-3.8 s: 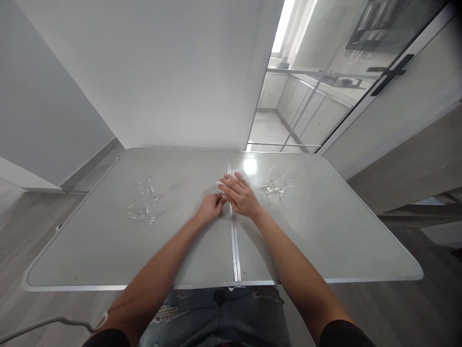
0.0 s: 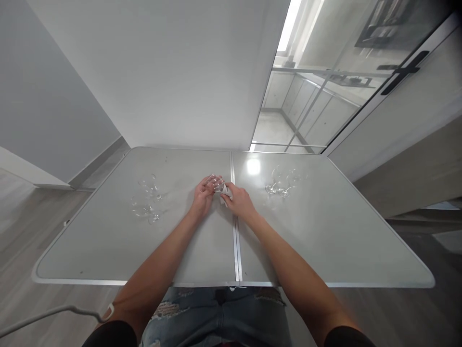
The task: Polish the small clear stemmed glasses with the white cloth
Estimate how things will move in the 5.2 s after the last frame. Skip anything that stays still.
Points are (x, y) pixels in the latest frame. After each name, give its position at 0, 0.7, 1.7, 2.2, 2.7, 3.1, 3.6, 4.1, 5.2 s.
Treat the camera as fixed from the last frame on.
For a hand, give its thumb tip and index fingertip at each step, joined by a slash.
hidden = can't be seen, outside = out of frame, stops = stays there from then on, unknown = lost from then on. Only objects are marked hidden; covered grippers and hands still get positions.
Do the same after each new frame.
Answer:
small clear stemmed glass: (217, 185) (216, 185) (207, 181) (202, 189) (200, 188) (200, 188) (200, 188) (200, 188) (224, 190)
left hand: (213, 185)/(215, 178) (213, 185)/(213, 178) (204, 182)/(197, 173) (216, 185)/(214, 184) (215, 184)/(212, 184) (214, 183)/(211, 183) (215, 185)/(212, 184) (215, 184)/(212, 184) (229, 203)/(223, 188)
right hand: (220, 195)/(220, 189) (221, 195)/(221, 187) (232, 183)/(228, 181) (222, 190)/(217, 185) (225, 189)/(219, 185) (223, 190)/(219, 187) (224, 190)/(220, 185) (225, 190)/(220, 185) (229, 198)/(227, 196)

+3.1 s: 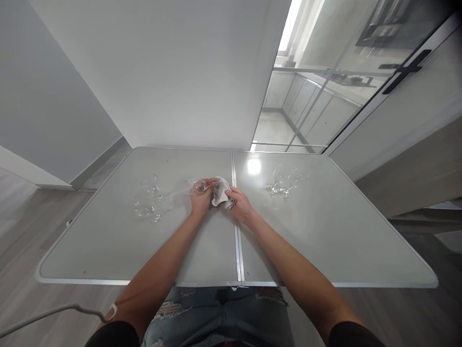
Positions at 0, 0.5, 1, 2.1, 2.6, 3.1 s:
white cloth: (222, 193) (224, 192) (224, 192) (231, 196) (278, 229) (298, 216)
small clear stemmed glass: (203, 188) (202, 188) (203, 188) (227, 190) (298, 215) (316, 199)
left hand: (216, 183)/(214, 183) (217, 184)/(214, 183) (218, 184)/(214, 184) (232, 202)/(225, 188) (218, 187)/(217, 201) (223, 187)/(218, 202)
right hand: (226, 190)/(221, 187) (226, 189)/(222, 185) (227, 190)/(222, 184) (231, 198)/(229, 196) (277, 213)/(275, 215) (301, 203)/(300, 206)

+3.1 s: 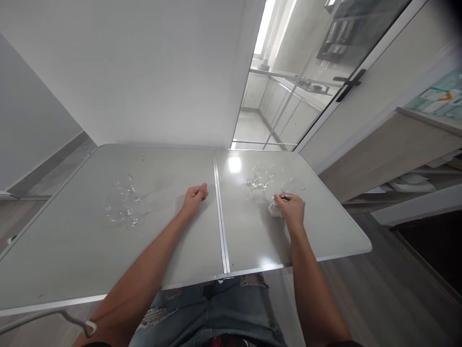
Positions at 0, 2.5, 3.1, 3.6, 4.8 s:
white cloth: (275, 208) (170, 221) (221, 195) (226, 186) (216, 187)
small clear stemmed glass: (289, 192) (272, 193) stops
small clear stemmed glass: (121, 216) (148, 207) (196, 180) (199, 180) (196, 196)
left hand: (206, 185)/(201, 200) (204, 189)/(207, 190) (184, 179)/(191, 176) (189, 179)/(193, 176) (190, 178)/(194, 180)
right hand: (277, 196)/(276, 199) (170, 204)/(173, 206) (228, 179)/(224, 182) (236, 176)/(229, 176) (227, 181)/(231, 187)

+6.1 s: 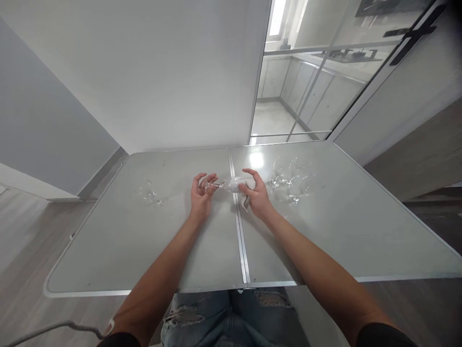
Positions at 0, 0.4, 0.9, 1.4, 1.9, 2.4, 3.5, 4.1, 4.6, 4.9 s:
white cloth: (243, 186) (247, 185) (243, 189) (245, 192) (244, 189) (245, 190) (248, 183) (245, 190) (245, 189) (246, 196)
small clear stemmed glass: (222, 184) (230, 187) (232, 190) stops
left hand: (215, 187)/(208, 175) (227, 193)/(224, 189) (225, 194)/(226, 192) stops
right hand: (240, 184)/(243, 172) (246, 178)/(248, 172) (245, 180)/(238, 172) (248, 176)/(236, 175) (250, 175)/(237, 176) (253, 173)/(240, 179) (240, 193)/(235, 184) (249, 176)/(241, 175) (250, 174)/(244, 167) (244, 178)/(237, 173)

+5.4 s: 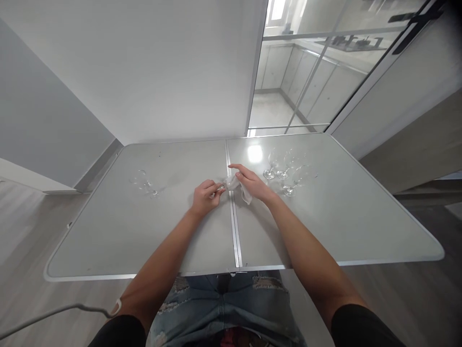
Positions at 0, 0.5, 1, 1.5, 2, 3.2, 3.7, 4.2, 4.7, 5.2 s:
white cloth: (240, 186) (238, 185) (239, 175) (228, 176) (243, 166) (228, 179) (237, 186) (229, 181) (240, 182) (231, 180)
small clear stemmed glass: (228, 184) (227, 183) (226, 178) (230, 177) (222, 175) (225, 174) (234, 181) (226, 184) (237, 178) (230, 185)
left hand: (224, 189)/(224, 188) (224, 187)/(224, 187) (220, 183)/(220, 185) (222, 184)/(222, 187) (217, 179)/(219, 183) (219, 180)/(218, 186) (227, 188)/(221, 197) (218, 185)/(220, 190) (228, 188)/(224, 196) (226, 187)/(223, 192)
right hand: (237, 172)/(230, 169) (237, 170)/(232, 169) (246, 174)/(243, 162) (244, 165)/(232, 167) (240, 178)/(237, 164) (233, 179)/(230, 175) (236, 176)/(229, 164) (225, 178)/(226, 176) (237, 181)/(233, 166) (232, 177)/(232, 166)

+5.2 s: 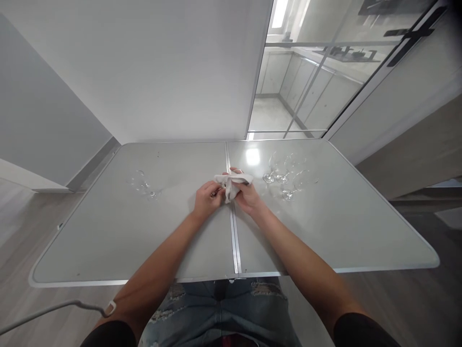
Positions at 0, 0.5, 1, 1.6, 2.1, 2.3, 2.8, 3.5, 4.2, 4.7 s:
white cloth: (232, 183) (246, 191) (232, 180) (222, 198) (221, 197) (224, 195) (221, 197) (216, 200) (220, 197) (226, 186)
small clear stemmed glass: (230, 188) (241, 186) (239, 176) (219, 182) (215, 181) (215, 182) (209, 184) (209, 180) (214, 180) (208, 179)
left hand: (227, 190)/(223, 195) (228, 195)/(222, 205) (230, 192)/(233, 190) (216, 181)/(222, 175) (213, 182)/(217, 175) (213, 182)/(217, 175) (205, 177)/(206, 171) (207, 179)/(208, 171) (210, 182)/(213, 171) (207, 182)/(198, 169)
right hand: (233, 181)/(233, 169) (246, 190)/(234, 169) (226, 186)/(228, 174) (216, 191)/(215, 189) (218, 196)/(215, 193) (220, 195)/(219, 195) unknown

